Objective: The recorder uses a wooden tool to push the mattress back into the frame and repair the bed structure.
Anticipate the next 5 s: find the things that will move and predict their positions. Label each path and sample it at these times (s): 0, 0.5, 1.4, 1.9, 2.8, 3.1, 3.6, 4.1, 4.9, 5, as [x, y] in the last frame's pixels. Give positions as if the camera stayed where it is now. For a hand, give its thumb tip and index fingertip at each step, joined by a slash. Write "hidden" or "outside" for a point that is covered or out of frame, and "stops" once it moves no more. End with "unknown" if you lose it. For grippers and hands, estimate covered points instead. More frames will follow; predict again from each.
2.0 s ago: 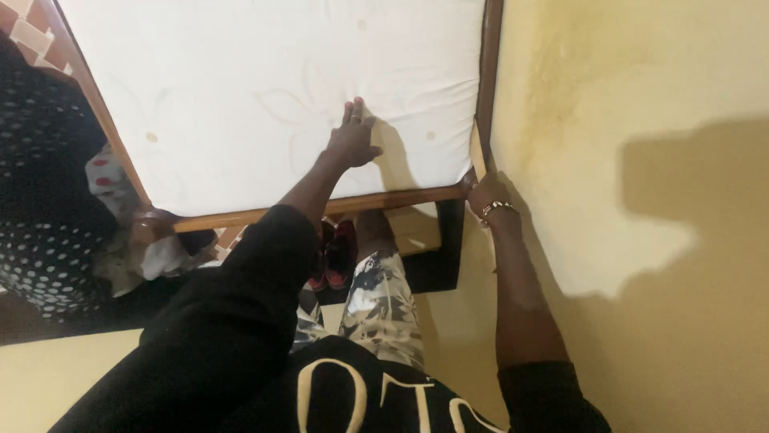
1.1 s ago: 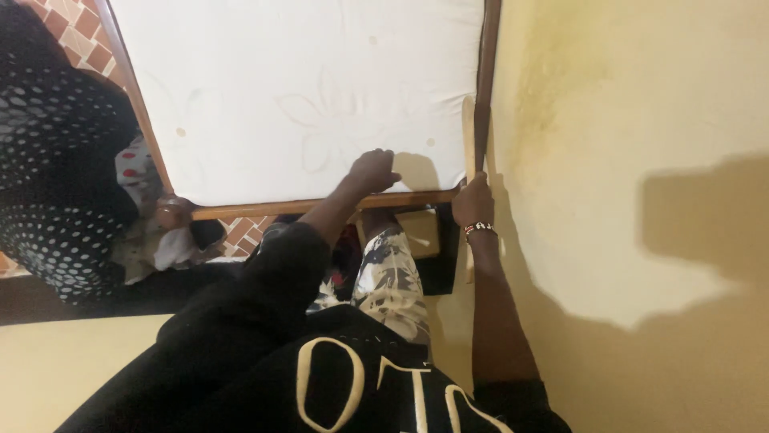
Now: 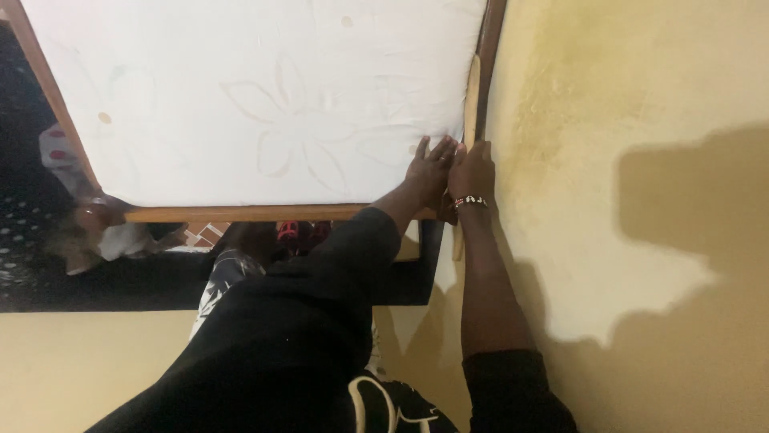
long flat wooden spatula: [467, 154] [476, 89] outside outside outside outside outside [460, 23] [466, 169] [465, 182]
left hand: [455, 206]/[461, 144] [452, 186]/[459, 143] [402, 20]/outside [396, 20]/outside outside outside outside [376, 3]/outside [395, 196]/[398, 139] [402, 204]/[398, 153]
right hand: [461, 147]/[473, 148] [468, 91]/[481, 97] outside outside outside outside outside [450, 3]/outside [461, 157]/[475, 154] [461, 176]/[468, 179]

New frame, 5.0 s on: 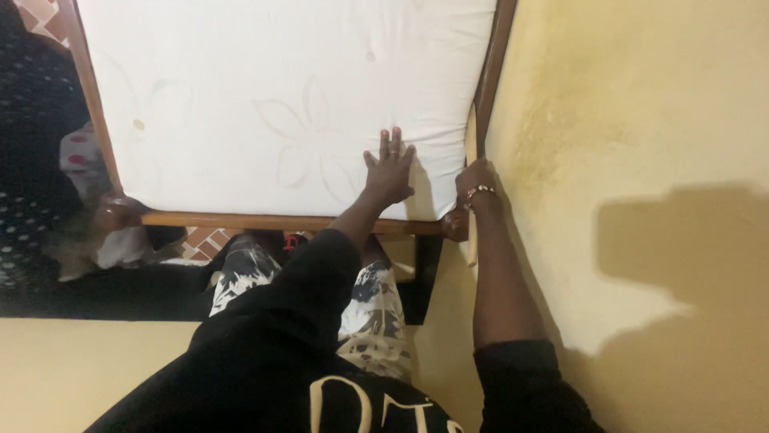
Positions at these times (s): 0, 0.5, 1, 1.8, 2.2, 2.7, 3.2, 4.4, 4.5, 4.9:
long flat wooden spatula: [471, 178] [463, 209] [459, 219] [452, 245] [441, 236] [405, 225] [389, 214] [315, 218] [313, 231] [280, 233]
left hand: [412, 194]/[411, 144] [407, 206]/[399, 167] [411, 199]/[402, 173] [442, 234]/[455, 202] [430, 218]/[426, 214] [400, 217]/[399, 212] [346, 200]/[332, 164] [312, 180]/[304, 158] [309, 180]/[301, 157] [250, 164]/[242, 162]
right hand: [468, 172]/[475, 175] [455, 210]/[466, 209] [453, 214]/[457, 217] [445, 254]/[460, 239] [449, 249]/[449, 233] [410, 236]/[406, 227] [381, 213]/[387, 213] [302, 217]/[305, 205] [294, 229]/[296, 214] [258, 223]/[262, 216]

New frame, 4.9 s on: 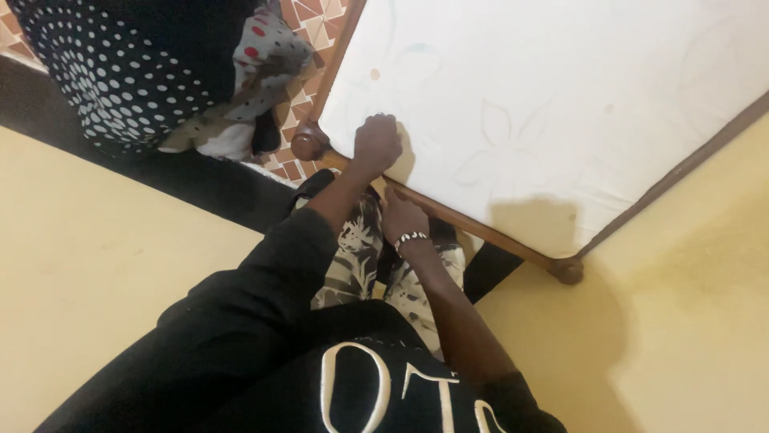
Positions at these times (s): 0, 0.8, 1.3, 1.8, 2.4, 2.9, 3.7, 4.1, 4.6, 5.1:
long flat wooden spatula: [399, 216] [380, 213] [391, 204] [408, 203] [429, 211] [443, 218] [466, 235] [471, 235] [490, 251] [499, 262]
left hand: [403, 137]/[394, 130] [418, 151]/[397, 139] [406, 146]/[396, 137] [396, 170]/[393, 132] [392, 163]/[389, 122] [413, 164]/[380, 144] [410, 154]/[379, 130] [405, 156]/[374, 115] [437, 211]/[434, 177] [437, 221]/[433, 183]
right hand: [385, 199]/[388, 192] [366, 200]/[370, 182] [366, 177]/[369, 169] [388, 186]/[388, 171] [410, 197]/[424, 193] [422, 195]/[440, 211] [445, 214]/[462, 228] [447, 217]/[455, 221] [465, 224]/[479, 239] [479, 234]/[490, 247]

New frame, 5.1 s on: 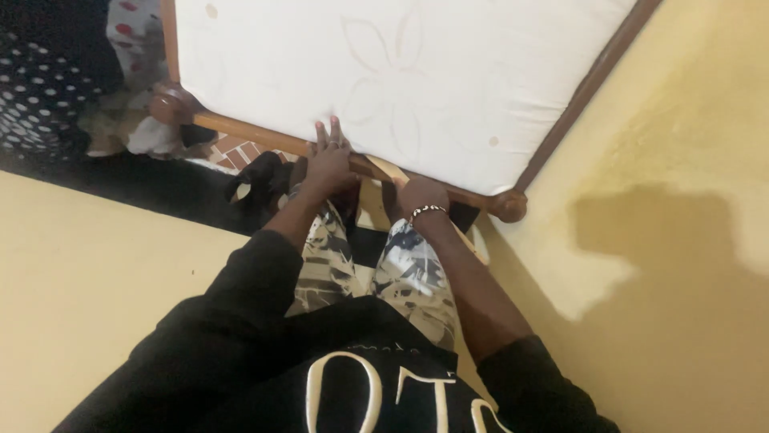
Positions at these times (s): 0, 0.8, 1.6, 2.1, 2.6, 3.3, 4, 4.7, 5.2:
long flat wooden spatula: [423, 202] [486, 216] [499, 232] [511, 240] [520, 235] [482, 213] [406, 208] [355, 181] [323, 172]
left hand: [356, 177]/[343, 138] [402, 196]/[400, 157] [402, 189]/[393, 157] [410, 195]/[409, 159] [406, 192]/[407, 157] [411, 194]/[414, 167] [385, 185]/[391, 168] [354, 173]/[359, 156] [336, 154]/[336, 151]
right hand: [393, 178]/[413, 190] [453, 187]/[468, 205] [474, 203]/[484, 214] [485, 206]/[505, 206] [490, 206]/[507, 215] [462, 192]/[478, 209] [387, 183]/[395, 187] [345, 172]/[346, 171] [295, 174]/[283, 160]

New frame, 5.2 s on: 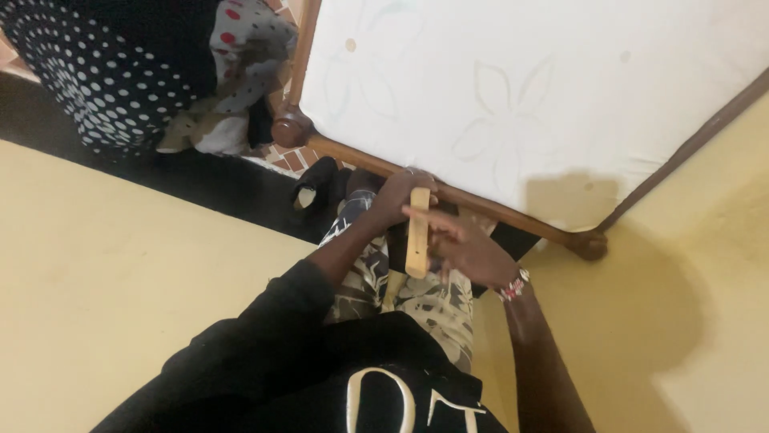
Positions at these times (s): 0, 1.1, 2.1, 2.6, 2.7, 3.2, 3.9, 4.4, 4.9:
long flat wooden spatula: [419, 210] [420, 199] [363, 162] [372, 164] [372, 166] [376, 166] [427, 201] [445, 195] [393, 26]
left hand: [435, 196]/[433, 191] [438, 201]/[426, 188] [381, 161]/[367, 163] [394, 161]/[378, 157] [394, 164]/[376, 160] [386, 153]/[379, 157] [433, 210]/[437, 198] [403, 169]/[405, 139] [294, 89]/[279, 70]
right hand: [425, 232]/[407, 212] [407, 232]/[407, 254] [347, 189]/[348, 210] [365, 178]/[365, 204] [365, 182]/[365, 208] [363, 193]/[372, 213] [483, 262]/[459, 220] [458, 227]/[455, 211] [390, 74]/[391, 62]

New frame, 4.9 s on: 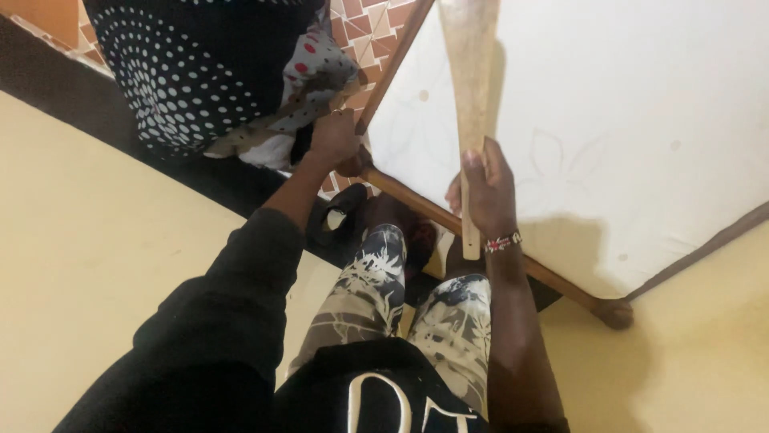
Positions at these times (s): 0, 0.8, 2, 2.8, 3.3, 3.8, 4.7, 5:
long flat wooden spatula: [473, 114] [378, 180] [391, 122] [414, 54] [427, 36] [443, 28] [425, 19] [402, 55]
left hand: [360, 135]/[350, 117] [362, 119]/[356, 106] [374, 55]/[407, 0] [390, 23]/outside [382, 37]/outside [417, 4]/outside outside outside
right hand: [464, 154]/[464, 140] [370, 170]/[380, 169] [378, 121]/[392, 115] [404, 55]/[424, 49] [415, 36]/[433, 30] [433, 26]/[449, 20] [414, 31]/[434, 14] [390, 64]/[409, 48]

